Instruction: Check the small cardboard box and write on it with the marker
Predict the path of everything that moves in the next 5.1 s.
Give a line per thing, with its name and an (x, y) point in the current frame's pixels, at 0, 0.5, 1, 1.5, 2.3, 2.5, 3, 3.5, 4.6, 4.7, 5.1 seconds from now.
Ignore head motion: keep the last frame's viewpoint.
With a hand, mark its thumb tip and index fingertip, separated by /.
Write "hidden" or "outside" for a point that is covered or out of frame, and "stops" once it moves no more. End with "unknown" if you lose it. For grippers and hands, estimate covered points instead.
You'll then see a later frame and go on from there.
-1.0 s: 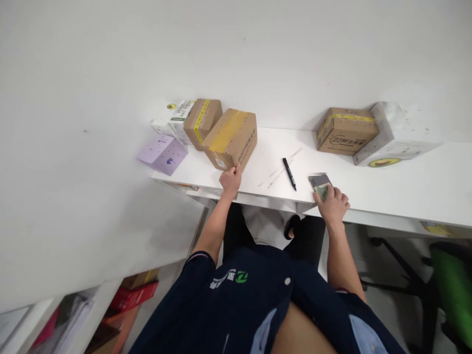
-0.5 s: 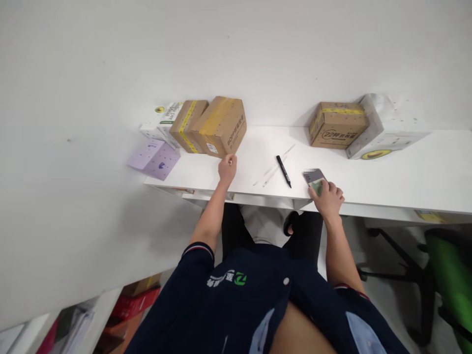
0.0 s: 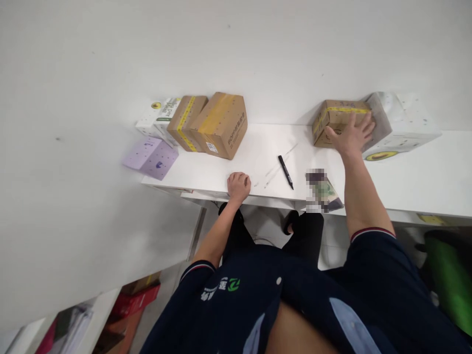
small cardboard box with narrow yellow tape and '22' print: (341, 124) (338, 117) (339, 122) (304, 136) (251, 157) (249, 159) (249, 169) (257, 169) stops
left hand: (247, 178)/(248, 178) (248, 179)/(250, 178) (248, 179)/(250, 178) (249, 179)/(250, 178) (228, 176)/(224, 167) (224, 176)/(227, 168) (226, 195)/(232, 188) (247, 198)/(239, 187) (236, 192)/(236, 193) (238, 192)/(240, 196) (241, 191)/(245, 194)
right hand: (325, 128)/(354, 114) (313, 120)/(327, 115) (325, 121)/(341, 114) unknown

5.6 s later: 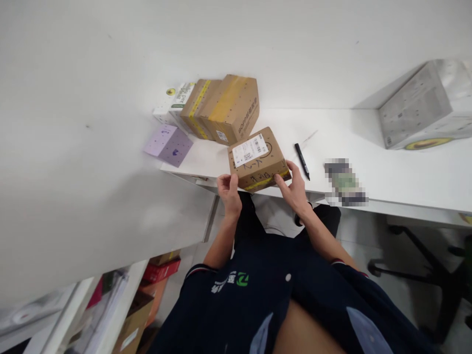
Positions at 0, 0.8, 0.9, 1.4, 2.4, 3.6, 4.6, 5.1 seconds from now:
left hand: (234, 175)/(230, 178) (242, 174)/(233, 170) (242, 174)/(233, 170) (242, 174)/(234, 167) (244, 174)/(241, 166) (247, 179)/(240, 166) (244, 181)/(239, 174) (244, 171)/(241, 167)
right hand: (277, 176)/(283, 160) (278, 179)/(283, 169) (278, 179)/(283, 169) (279, 179)/(284, 168) (282, 175)/(282, 162) (283, 177)/(285, 166) (294, 178)/(296, 172) (287, 173)/(288, 162)

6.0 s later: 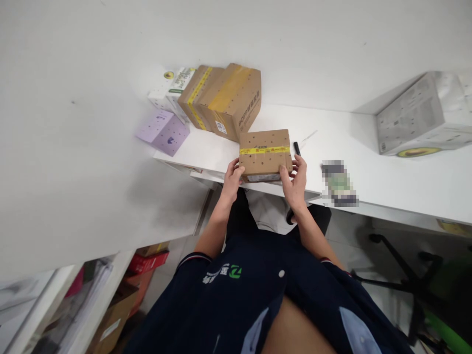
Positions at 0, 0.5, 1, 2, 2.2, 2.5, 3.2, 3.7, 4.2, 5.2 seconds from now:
small cardboard box with narrow yellow tape and '22' print: (265, 155) (269, 157) (272, 159) (272, 153) (273, 152) (275, 152) stops
black marker: (299, 155) (299, 155) (299, 155) (358, 154) (323, 156) (300, 151) (293, 150) (293, 150) (315, 151) (313, 163)
left hand: (243, 167)/(240, 159) (249, 181)/(241, 163) (257, 183)/(244, 169) (260, 174)/(257, 164) (264, 173)/(261, 163) (266, 173)/(263, 163) (266, 173)/(260, 164) (265, 173)/(260, 164) (265, 173)/(260, 164) (262, 175)/(246, 160)
right hand: (282, 168)/(293, 155) (284, 180)/(293, 166) (288, 183)/(292, 175) (328, 143)/(329, 147) (296, 146)/(294, 141) (273, 146)/(273, 150) (267, 151)/(271, 157) (268, 151)/(271, 157) (294, 141)/(291, 150) (310, 171)/(311, 165)

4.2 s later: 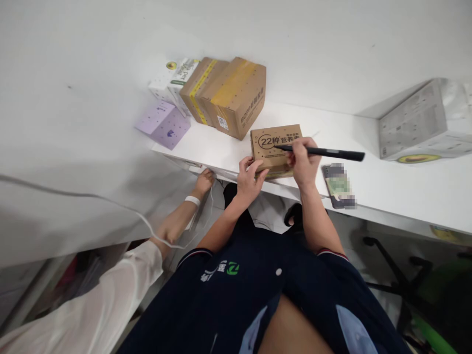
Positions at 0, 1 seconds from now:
black marker: (319, 151) (315, 164)
left hand: (266, 171)/(262, 162) (262, 173)/(248, 157)
right hand: (298, 141)/(295, 149) (311, 172)/(313, 166)

